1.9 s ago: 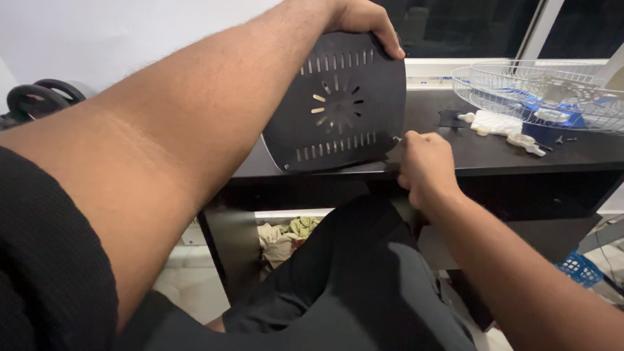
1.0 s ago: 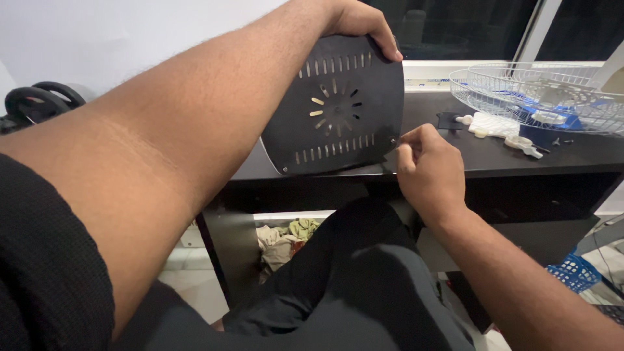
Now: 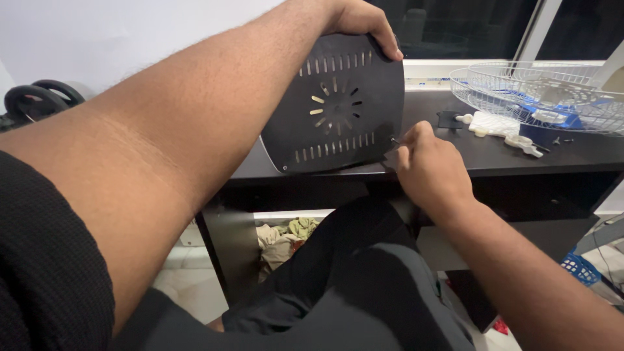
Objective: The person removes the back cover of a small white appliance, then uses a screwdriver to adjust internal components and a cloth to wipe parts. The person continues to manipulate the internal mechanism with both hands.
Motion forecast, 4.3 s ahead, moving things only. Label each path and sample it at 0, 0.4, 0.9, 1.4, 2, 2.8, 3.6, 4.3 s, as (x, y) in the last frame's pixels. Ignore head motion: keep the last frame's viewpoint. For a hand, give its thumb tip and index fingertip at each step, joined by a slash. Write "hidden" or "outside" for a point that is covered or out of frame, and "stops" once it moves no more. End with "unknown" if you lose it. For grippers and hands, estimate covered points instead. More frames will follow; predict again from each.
left hand: (394, 60)/(394, 58) (395, 60)/(394, 58) (397, 61)/(387, 68) (393, 61)/(391, 61) (394, 61)/(388, 66) (391, 58)/(374, 63) (395, 60)/(384, 68) (392, 57)/(380, 60)

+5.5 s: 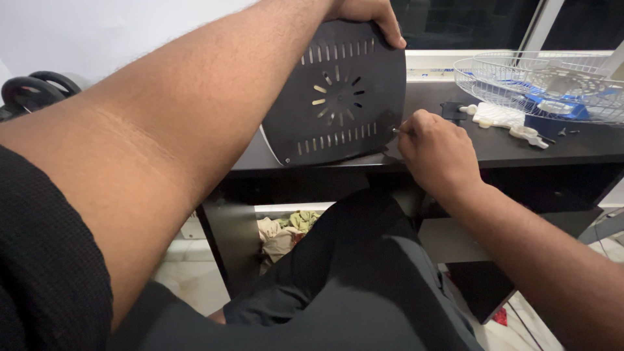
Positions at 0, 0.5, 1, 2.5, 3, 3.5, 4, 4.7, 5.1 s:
thin blue screwdriver: (398, 131) (397, 132) (396, 132) (424, 124) (438, 133) (452, 141) stops
left hand: (397, 48)/(382, 53) (396, 49)/(381, 54) (398, 49)/(385, 57) (398, 45)/(383, 58) (393, 50)/(371, 59) (388, 50)/(374, 52) (389, 50)/(370, 53) stops
right hand: (402, 134)/(409, 134) (402, 136)/(406, 137) (400, 133)/(403, 133) (430, 130)/(424, 129) (442, 134)/(443, 133) (564, 138)/(569, 138) (574, 146)/(573, 145) (569, 142)/(574, 141) (568, 138)/(571, 137)

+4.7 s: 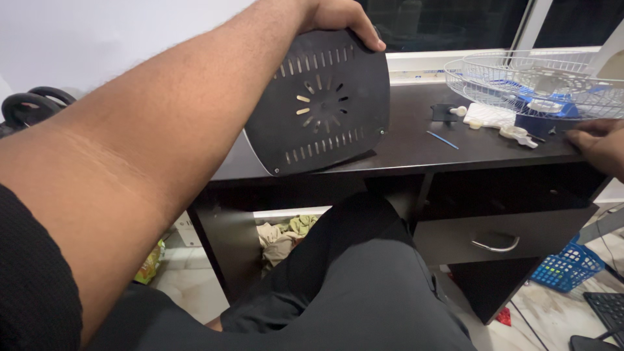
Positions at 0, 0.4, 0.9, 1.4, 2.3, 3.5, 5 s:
left hand: (374, 48)/(356, 50) (375, 50)/(354, 53) (377, 47)/(354, 51) (374, 50)/(351, 54) (375, 47)/(370, 45) outside/(344, 7) (267, 132)/(259, 144)
right hand: (568, 134)/(574, 133) (567, 130)/(570, 128) (565, 128)/(567, 130) (576, 135)/(581, 138) (509, 174)/(507, 180) (380, 120)/(376, 119) (406, 97)/(398, 92)

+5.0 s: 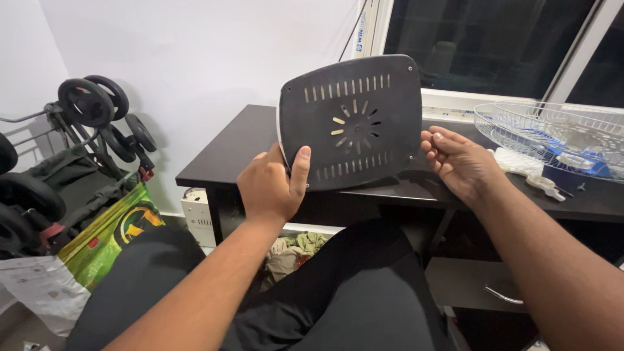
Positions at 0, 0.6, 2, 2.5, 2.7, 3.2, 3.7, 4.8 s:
white table fan body with black base plate: (351, 123) (357, 122) (307, 114) (270, 107) (297, 111) (269, 109) (271, 110) (304, 107)
left hand: (306, 150)/(294, 159) (318, 152)/(303, 164) (249, 135)/(234, 119) (243, 113)/(197, 100) (293, 71)/(238, 39) (348, 90)/(308, 45) (346, 110)/(330, 61) (295, 91)/(287, 79)
right hand: (437, 135)/(429, 129) (433, 137)/(428, 125) (421, 144)/(416, 140) (420, 139)/(424, 144) (422, 140)/(426, 144) (429, 135)/(421, 140) (432, 141)/(421, 140) (433, 140)/(421, 141)

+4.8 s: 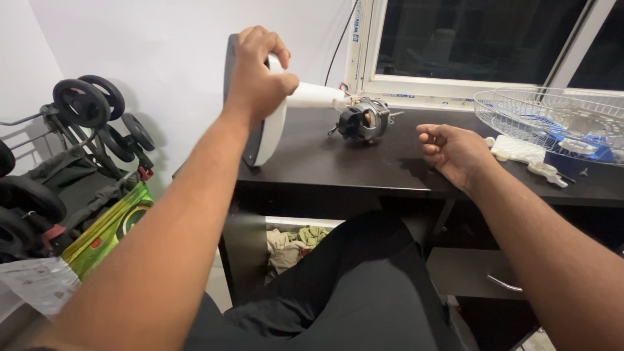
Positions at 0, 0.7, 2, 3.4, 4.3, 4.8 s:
small black gearbox cover with white knob: (488, 141) (488, 141) (471, 140) (352, 113) (350, 116) (348, 119)
left hand: (287, 82)/(278, 69) (270, 90)/(262, 39) (346, 123)/(326, 106) (351, 120)/(352, 123) (342, 123)/(345, 109) (340, 124)/(344, 114)
right hand: (431, 128)/(419, 129) (442, 127)/(434, 131) (485, 137)/(501, 150) (357, 117)/(370, 117) (346, 133)/(362, 140) (342, 145)/(354, 144)

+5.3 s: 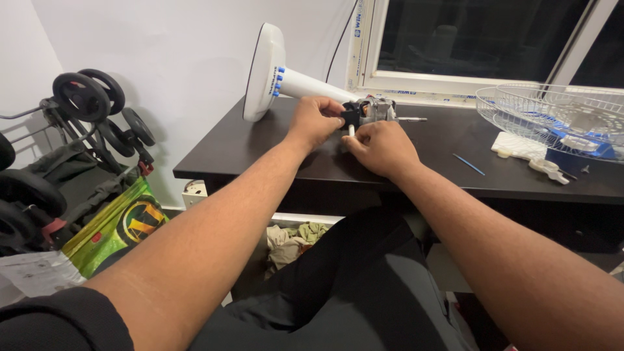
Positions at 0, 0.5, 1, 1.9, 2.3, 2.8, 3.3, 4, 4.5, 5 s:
left hand: (341, 121)/(343, 114) (341, 121)/(343, 113) (340, 118)/(342, 112) (341, 115)/(344, 109) (341, 117)/(346, 106) (341, 116)/(345, 108) (340, 112)/(341, 105) (341, 115)/(339, 74) (333, 108)/(328, 85) (340, 125)/(338, 120)
right hand: (345, 141)/(355, 140) (345, 139)/(355, 140) (343, 135)/(356, 141) (348, 129)/(360, 137) (347, 135)/(361, 133) (352, 125)/(365, 118) (356, 119)/(364, 115) stops

